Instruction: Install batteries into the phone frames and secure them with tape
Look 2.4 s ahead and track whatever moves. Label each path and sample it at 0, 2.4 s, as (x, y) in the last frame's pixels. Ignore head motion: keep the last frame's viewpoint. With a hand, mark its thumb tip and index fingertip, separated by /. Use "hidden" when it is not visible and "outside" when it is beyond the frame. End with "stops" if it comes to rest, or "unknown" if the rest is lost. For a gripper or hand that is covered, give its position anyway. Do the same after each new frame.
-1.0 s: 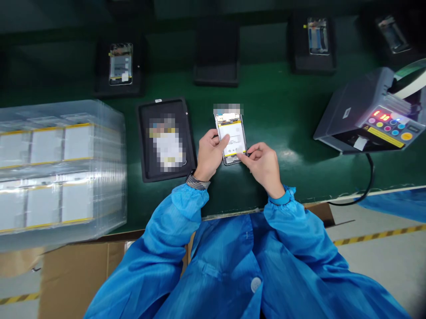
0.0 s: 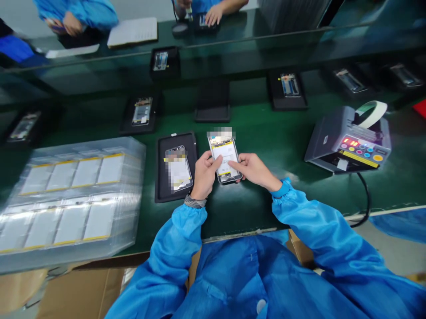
phone frame with battery: (224, 157) (203, 94)
right hand: (225, 166)/(235, 168) (252, 141)/(254, 144)

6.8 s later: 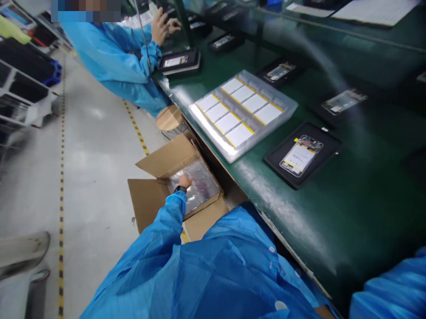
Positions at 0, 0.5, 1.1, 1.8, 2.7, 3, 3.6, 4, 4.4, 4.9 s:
phone frame: hidden hidden outside (414, 201) (397, 210) (381, 205) (375, 208) (384, 210) (387, 211) (381, 213)
white battery with yellow edges: hidden hidden (237, 119) (415, 199) (390, 212) (375, 210) (369, 212) (377, 214) (379, 215) (374, 216)
clear plastic tray: (194, 186) (205, 195) (205, 195) hidden hidden hidden hidden hidden hidden hidden
left hand: (194, 170)/(191, 169) (241, 139)/(238, 134) (239, 127)/(235, 128) outside/(405, 184) (411, 207)/(372, 202) (401, 200)/(368, 201) (391, 205)/(366, 205) (402, 208)/(379, 206) (405, 211)/(382, 206) (400, 210)/(380, 205)

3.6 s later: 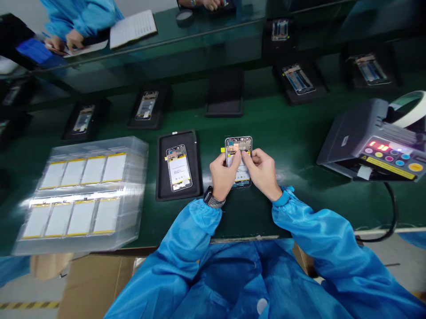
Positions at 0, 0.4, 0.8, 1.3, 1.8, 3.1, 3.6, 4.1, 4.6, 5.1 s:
white battery with yellow edges: (239, 167) (240, 167) (241, 166) (240, 170) (245, 166) (239, 159) (241, 160) (246, 163) stops
small piece of white tape: (364, 172) (364, 172) (364, 172) (364, 172) (364, 172) (364, 172) (363, 174) (264, 175) (255, 176) (253, 176)
left hand: (240, 153)/(237, 162) (242, 152)/(239, 157) (243, 153)/(240, 156) (242, 154)/(239, 157) (246, 158)/(244, 153) (240, 154)/(236, 150) (242, 157)/(238, 152) (248, 162)/(243, 154) stops
right hand: (242, 154)/(249, 163) (243, 154)/(247, 158) (244, 155)/(248, 160) (244, 156)/(249, 162) (250, 150)/(253, 158) (375, 172)/(368, 182) (365, 171)/(369, 182) (264, 177)/(268, 181) (254, 175)/(258, 180) (252, 175)/(258, 180)

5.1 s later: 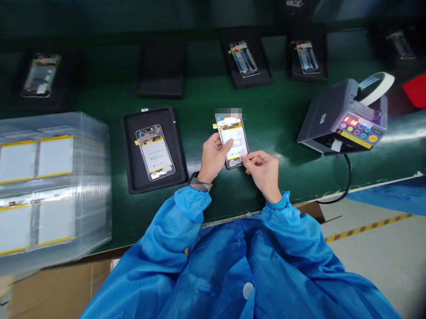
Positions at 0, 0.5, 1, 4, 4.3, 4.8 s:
phone frame: (232, 139) (234, 141) (230, 139) (101, 62) stops
phone frame: (244, 58) (244, 58) (244, 58) (213, 60) (217, 75) (218, 127)
white battery with yellow edges: hidden hidden hidden outside (182, 113) (217, 128)
left hand: (237, 139)/(230, 135) (237, 141)/(232, 134) (234, 137)/(228, 130) outside (176, 108)/(161, 106) (214, 125)/(202, 121)
right hand: (241, 156)/(246, 161) (237, 159)/(247, 151) (231, 152)/(244, 151) (218, 41)/(223, 47) (230, 86)/(230, 86) (228, 138)/(228, 134)

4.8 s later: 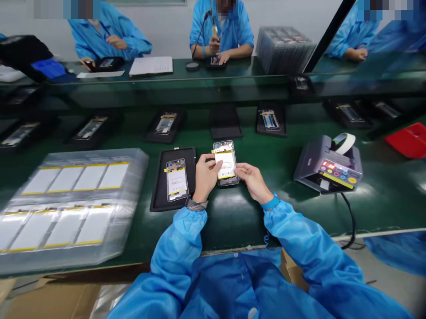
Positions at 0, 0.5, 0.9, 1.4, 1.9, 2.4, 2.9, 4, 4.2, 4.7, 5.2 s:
phone frame: (226, 163) (230, 163) (239, 170) (237, 171) (238, 172) (238, 173) (239, 176) (242, 176) stops
white battery with yellow edges: (226, 164) (228, 168) (236, 178) (235, 179) (236, 180) (236, 181) (237, 184) (238, 178) stops
left hand: (223, 162)/(215, 159) (229, 166)/(221, 164) (237, 165)/(233, 170) (236, 166)/(234, 171) (238, 167)/(235, 172) (238, 168)/(235, 172) (237, 169)/(235, 173) (241, 172)/(236, 169) stops
right hand: (233, 171)/(234, 169) (236, 169)/(236, 169) (239, 166)/(238, 168) (238, 167)/(238, 169) (238, 168)/(238, 170) (238, 168)/(239, 173) (237, 169)/(243, 175) (328, 184)/(328, 193) stops

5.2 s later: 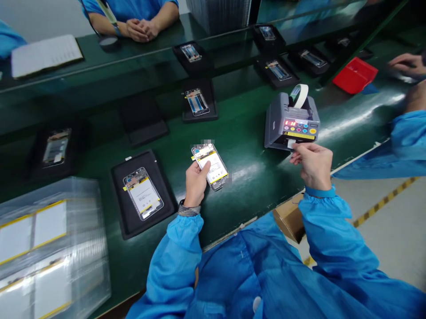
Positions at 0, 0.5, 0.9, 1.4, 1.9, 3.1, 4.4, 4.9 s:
phone frame: (210, 165) (212, 165) (211, 165) (211, 165) (211, 164) (183, 152) (100, 133) (100, 133)
phone frame: (196, 102) (196, 102) (196, 102) (196, 102) (196, 102) (196, 102) hidden (151, 114)
white battery with yellow edges: (212, 167) (212, 167) (211, 167) (211, 168) (211, 167) (182, 156) hidden hidden
small piece of white tape: (292, 144) (232, 176) (224, 177) (223, 176) hidden hidden hidden hidden
left hand: (213, 162)/(209, 158) (213, 161)/(210, 159) (213, 161)/(210, 158) (213, 161)/(210, 158) (211, 161)/(209, 159) (182, 149)/(180, 145) outside outside
right hand: (291, 144)/(297, 149) (233, 175)/(239, 178) (221, 177)/(228, 180) (222, 178)/(229, 180) (224, 172)/(230, 169) (185, 170)/(197, 167) unknown

